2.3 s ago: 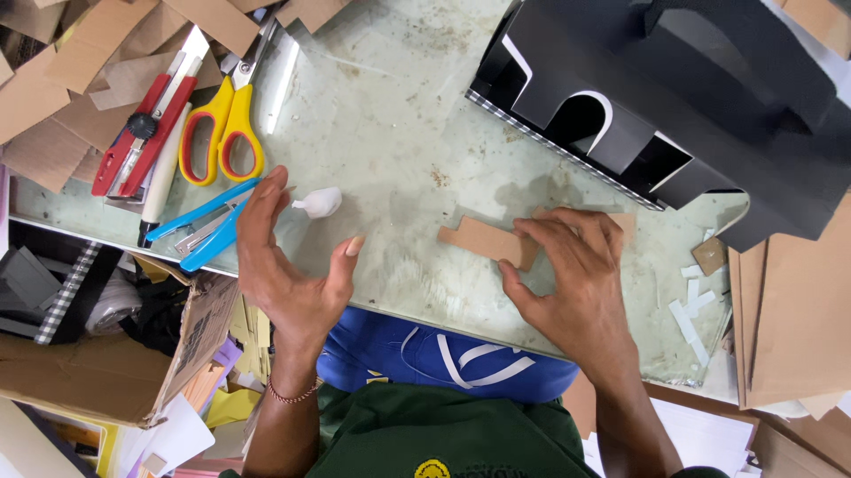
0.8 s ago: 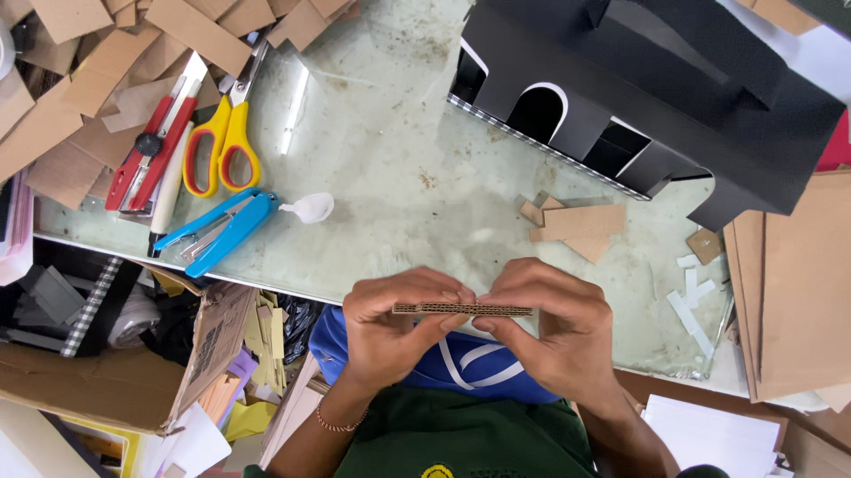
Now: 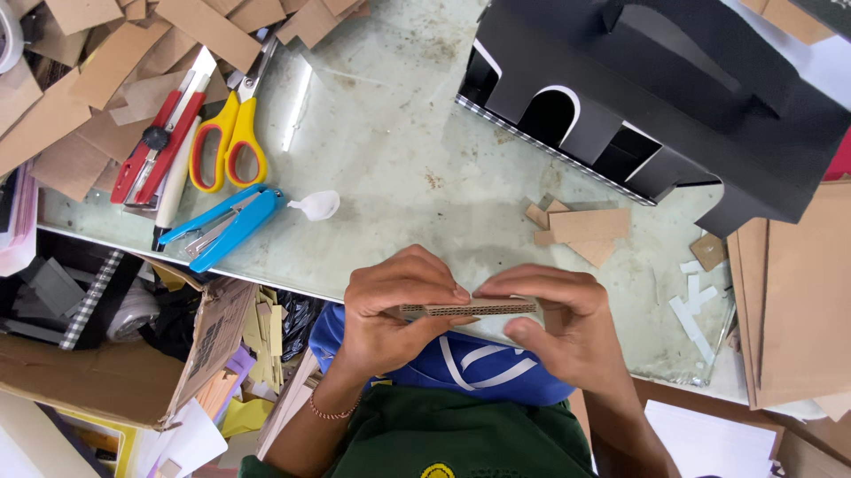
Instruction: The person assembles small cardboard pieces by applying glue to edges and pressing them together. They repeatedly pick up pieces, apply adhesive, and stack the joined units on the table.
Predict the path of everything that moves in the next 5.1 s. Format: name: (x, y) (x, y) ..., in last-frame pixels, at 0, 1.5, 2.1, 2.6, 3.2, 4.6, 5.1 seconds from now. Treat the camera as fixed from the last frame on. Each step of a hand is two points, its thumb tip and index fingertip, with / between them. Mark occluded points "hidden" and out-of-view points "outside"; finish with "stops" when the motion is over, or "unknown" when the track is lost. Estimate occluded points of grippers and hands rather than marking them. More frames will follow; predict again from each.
small white glue bottle: (319, 204) (319, 204) (319, 204) (319, 204) (319, 204) (319, 204) (410, 266)
layered notched cardboard stack: (468, 308) (455, 286) (453, 282) (469, 277) (488, 273) (453, 234) (459, 229)
left hand: (469, 313)/(462, 299) (464, 286)/(450, 279) (469, 285)/(464, 275) (438, 276)/(442, 271) (461, 276)/(458, 259) (360, 200)/(312, 202) (418, 275)/(416, 247)
right hand: (500, 322)/(484, 291) (484, 298)/(481, 300) (478, 291)/(477, 285) (502, 286)/(498, 291) (526, 272)/(517, 254) (482, 259)/(491, 229) (495, 248)/(507, 225)

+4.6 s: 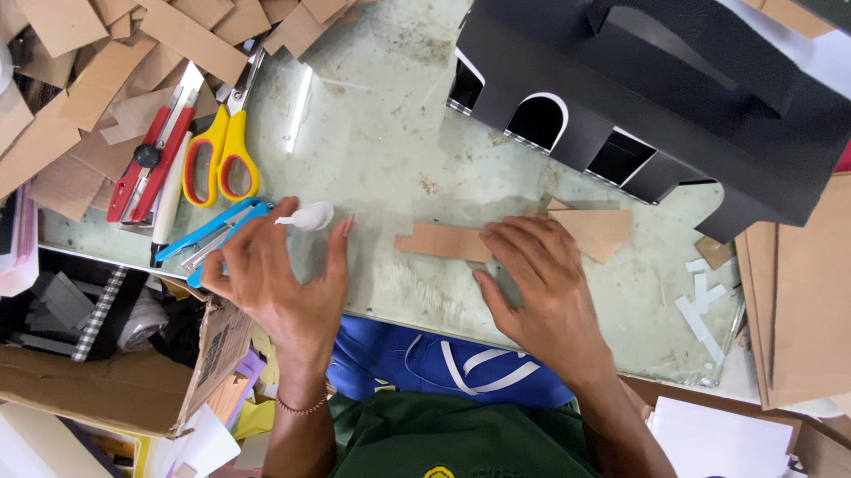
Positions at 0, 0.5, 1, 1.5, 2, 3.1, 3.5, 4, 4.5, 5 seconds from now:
small white glue bottle: (312, 216) (403, 276) (419, 278) (419, 278) (433, 284) (333, 257) (316, 214) stops
notched cardboard strip: (592, 226) (592, 226) (592, 226) (592, 226) (592, 226) (592, 226) (592, 226) (546, 224) (426, 234) (427, 231)
left hand: (348, 214)/(299, 218) (409, 287)/(406, 259) (446, 281)/(429, 264) (447, 278)/(429, 263) (464, 287)/(449, 272) (334, 269)/(329, 232) (324, 216)/(314, 200) (313, 241)/(274, 211) (393, 277)/(377, 249) (415, 268)/(385, 230)
right hand: (475, 268)/(483, 238) (488, 256)/(499, 233) (489, 253)/(501, 229) (487, 253)/(502, 227) (488, 255)/(502, 228) (495, 256)/(503, 228) (592, 245)/(595, 212) (570, 243)/(571, 233) (450, 253)/(447, 242) (453, 252)/(450, 240)

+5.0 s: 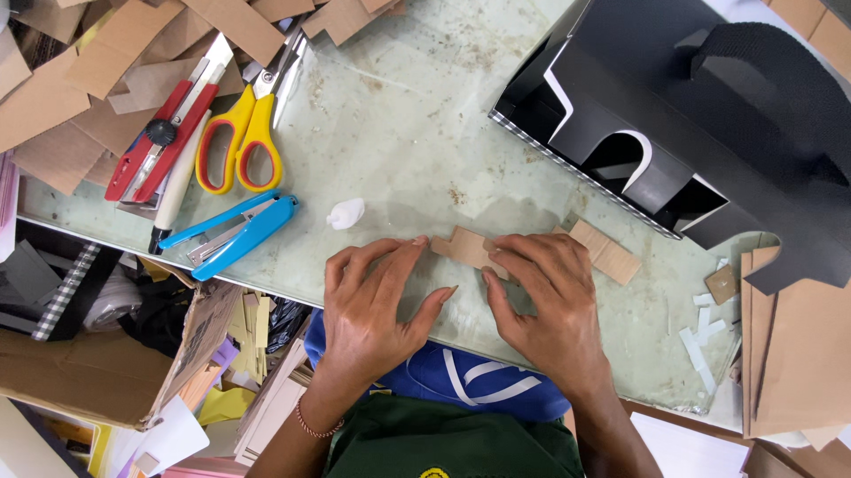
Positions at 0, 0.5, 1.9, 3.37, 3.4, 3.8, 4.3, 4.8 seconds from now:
layered notched cardboard stack: (476, 254) (477, 254) (475, 250) (464, 300) (466, 300) (481, 320) (484, 334) (491, 328)
left hand: (449, 282)/(424, 241) (449, 283)/(427, 242) (460, 277)/(467, 250) (483, 326)/(465, 276) (484, 326)/(465, 278) (491, 362)/(485, 312) (499, 361)/(496, 343) (496, 351)/(499, 329)
right hand: (486, 268)/(488, 257) (486, 267)/(487, 255) (487, 268)/(485, 266) (519, 342)/(532, 331) (526, 336)/(529, 331) (538, 334)/(545, 332) (506, 350)/(521, 335) (505, 348)/(512, 328)

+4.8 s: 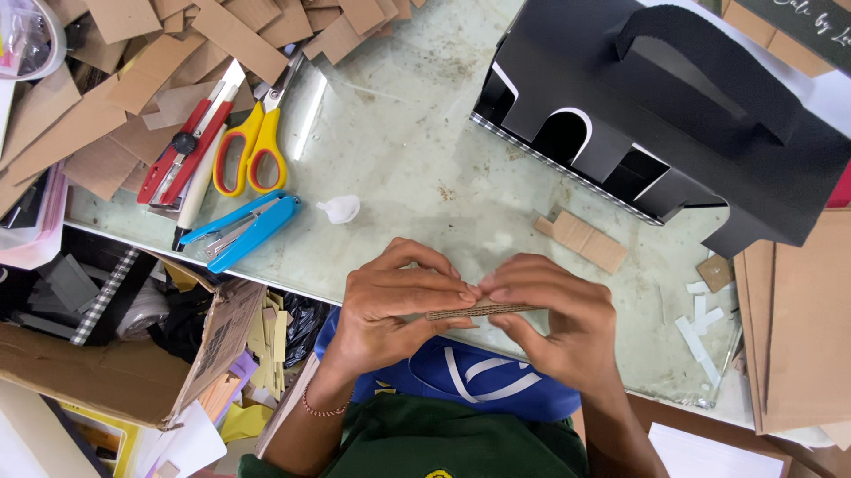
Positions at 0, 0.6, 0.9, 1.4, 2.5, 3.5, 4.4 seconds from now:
layered notched cardboard stack: (479, 309) (493, 292) (489, 294) (476, 296) (496, 317) (500, 331) (504, 324)
left hand: (474, 320)/(474, 296) (469, 314)/(451, 282) (454, 311)/(451, 294) (467, 315)/(453, 294) (471, 332)/(462, 333) (482, 338)/(477, 337) (496, 335)/(488, 330)
right hand: (483, 319)/(489, 298) (493, 312)/(507, 282) (487, 310)/(508, 283) (487, 292)/(493, 283) (499, 341)/(502, 339) (500, 319)/(520, 335) (497, 322)/(520, 319)

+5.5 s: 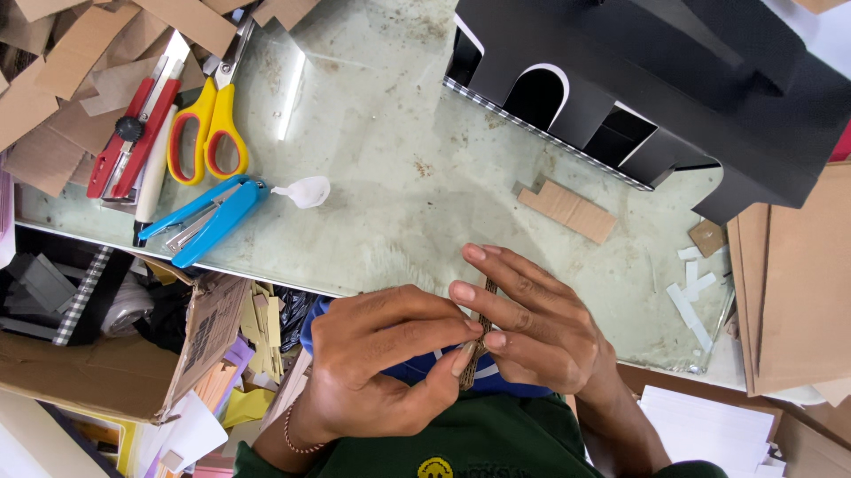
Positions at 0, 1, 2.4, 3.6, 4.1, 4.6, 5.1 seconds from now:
small white glue bottle: (307, 191) (307, 191) (307, 191) (307, 191) (307, 191) (342, 213) (410, 268)
layered notched cardboard stack: (479, 332) (480, 335) (475, 335) (474, 280) (451, 226) stops
left hand: (467, 339)/(475, 334) (473, 346)/(478, 338) (470, 343)/(472, 337) (450, 278)/(458, 274) (314, 223)/(229, 225) (354, 223)/(346, 191) (440, 268)/(424, 253)
right hand: (473, 340)/(487, 335) (474, 338)/(486, 339) (474, 338)/(470, 327) (487, 285)/(491, 271) (477, 245)/(490, 217) (487, 246)/(497, 212) (483, 249)/(509, 219)

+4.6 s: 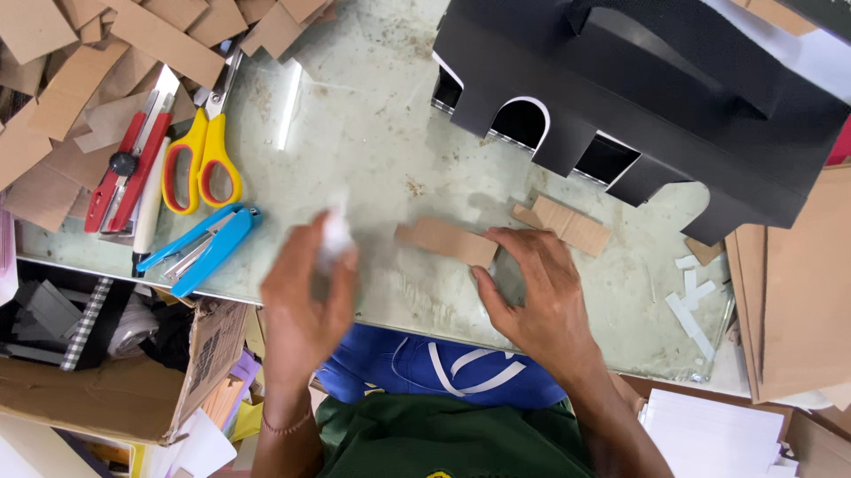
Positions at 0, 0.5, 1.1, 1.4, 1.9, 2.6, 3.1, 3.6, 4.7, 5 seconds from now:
small white glue bottle: (334, 239) (404, 291) (420, 287) (395, 278) (440, 289) (367, 279) (297, 224) stops
notched cardboard strip: (566, 224) (566, 224) (566, 224) (566, 224) (566, 224) (566, 224) (551, 219) (447, 243) (440, 238) (440, 238)
left hand: (346, 249)/(337, 218) (433, 291)/(416, 277) (447, 287)/(436, 270) (418, 278)/(405, 265) (463, 290)/(447, 277) (389, 270)/(378, 262) (311, 224)/(297, 206) (324, 227)/(291, 198) (336, 227)/(297, 200) (337, 227)/(298, 200)
right hand: (481, 265)/(489, 232) (477, 268)/(500, 239) (484, 263)/(499, 229) (484, 264)/(498, 230) (481, 263)/(495, 229) (482, 265)/(496, 230) (560, 243)/(560, 235) (469, 267)/(464, 274) (454, 260)/(450, 265) (454, 259)/(450, 264)

